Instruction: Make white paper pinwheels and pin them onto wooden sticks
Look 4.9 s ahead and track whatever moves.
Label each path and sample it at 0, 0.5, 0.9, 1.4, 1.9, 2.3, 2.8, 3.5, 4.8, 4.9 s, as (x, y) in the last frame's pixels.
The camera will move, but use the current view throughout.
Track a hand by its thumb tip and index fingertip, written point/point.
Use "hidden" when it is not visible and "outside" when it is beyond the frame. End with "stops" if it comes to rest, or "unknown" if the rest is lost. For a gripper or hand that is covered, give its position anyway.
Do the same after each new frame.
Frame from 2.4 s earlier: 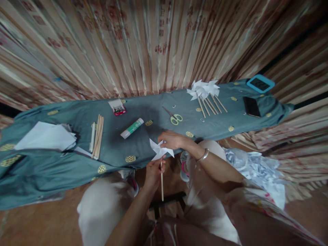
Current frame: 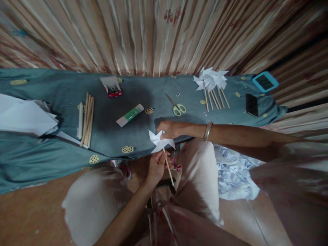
white paper pinwheel on wooden stick: (161, 144) (161, 144) (161, 145) (161, 143) (162, 141) (162, 142) (162, 142) (162, 141) (159, 128) (157, 121)
left hand: (169, 152)/(169, 155) (170, 151)/(171, 155) (168, 153)/(168, 157) (169, 153)/(169, 155) (171, 151)/(168, 155) (171, 151)/(170, 154) (170, 151)/(170, 155) (168, 150)/(169, 156) (168, 140)/(167, 143) (168, 134)/(166, 137)

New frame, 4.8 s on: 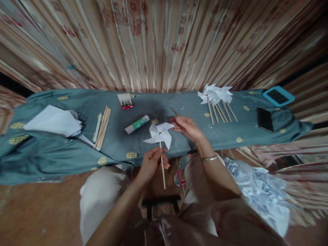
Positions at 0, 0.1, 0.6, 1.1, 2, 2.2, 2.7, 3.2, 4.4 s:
white paper pinwheel on wooden stick: (160, 136) (158, 129) (160, 106) (161, 104) (173, 111) (173, 111) (175, 111) (176, 111) (179, 116)
left hand: (167, 147)/(167, 151) (166, 141)/(167, 144) (167, 117)/(168, 121) (168, 122)/(164, 123) (175, 128)/(171, 129) (175, 128)/(171, 129) (175, 129)/(171, 130) (176, 130)/(173, 131) (178, 135)/(174, 135)
right hand: (172, 119)/(170, 122) (175, 117)/(171, 122) (166, 135)/(165, 137) (165, 130)/(163, 133) (179, 109)/(177, 105) (178, 109)/(177, 106) (184, 105)/(179, 107) (186, 104)/(179, 105) (182, 112)/(179, 109)

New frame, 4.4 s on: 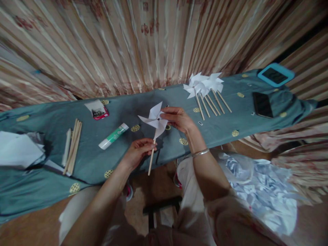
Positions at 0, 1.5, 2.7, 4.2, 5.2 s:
white paper pinwheel on wooden stick: (158, 122) (155, 121) (144, 118) (143, 120) (141, 117)
left hand: (158, 146)/(156, 145) (156, 143)/(154, 143) (152, 139)/(148, 139) (146, 141)/(143, 140) (146, 138)/(142, 137)
right hand: (160, 117)/(159, 112) (158, 112)/(159, 114) (150, 116)/(152, 117) (153, 114)/(157, 118) (147, 122)/(150, 124)

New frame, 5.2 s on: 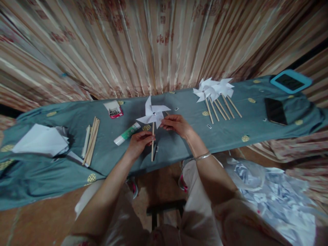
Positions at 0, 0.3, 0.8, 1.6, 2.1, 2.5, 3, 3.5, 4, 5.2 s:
white paper pinwheel on wooden stick: (154, 117) (154, 116) (153, 115) (160, 120) (159, 119) (158, 118) (157, 118) stops
right hand: (160, 121)/(162, 123) (158, 123)/(161, 125) (162, 122)/(162, 127) (166, 111)/(168, 115) (165, 114)/(165, 117) (164, 115)/(165, 119) (162, 116)/(163, 120) (162, 117)/(163, 122) (160, 116)/(159, 122) (162, 114)/(166, 117)

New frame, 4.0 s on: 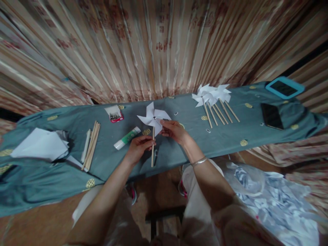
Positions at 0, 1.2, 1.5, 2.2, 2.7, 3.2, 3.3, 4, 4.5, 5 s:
white paper pinwheel on wooden stick: (154, 121) (155, 121) (154, 121) (153, 120) (152, 120) (152, 120) (152, 120) (156, 122) (164, 128) (163, 126)
left hand: (158, 141)/(155, 141) (158, 142)/(154, 141) (158, 140)/(154, 140) (157, 140)/(152, 140) (156, 140)/(152, 139) (156, 140)/(152, 139) (156, 140)/(152, 139) (159, 144)/(156, 143) (164, 150)/(162, 150) (163, 147)/(161, 148)
right hand: (160, 121)/(160, 127) (162, 119)/(166, 122) (161, 122)/(162, 123) (158, 126)/(158, 127) (161, 124)/(161, 126) (159, 126)/(159, 128) (159, 126)/(159, 127) (171, 111)/(169, 116) (167, 118)/(167, 118) (166, 118)/(167, 118)

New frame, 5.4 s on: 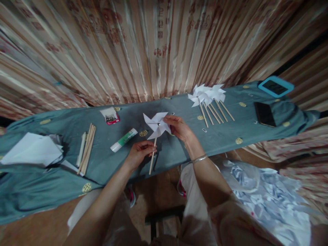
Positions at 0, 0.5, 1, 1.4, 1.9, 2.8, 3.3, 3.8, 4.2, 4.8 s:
right hand: (162, 120)/(164, 119) (160, 122)/(162, 121) (158, 125)/(158, 122) (157, 125)/(159, 123) (155, 127)/(157, 126) (153, 127)/(154, 128) (163, 117)/(164, 119) (163, 115)/(166, 118) (160, 119)/(164, 119) (159, 123)/(162, 121)

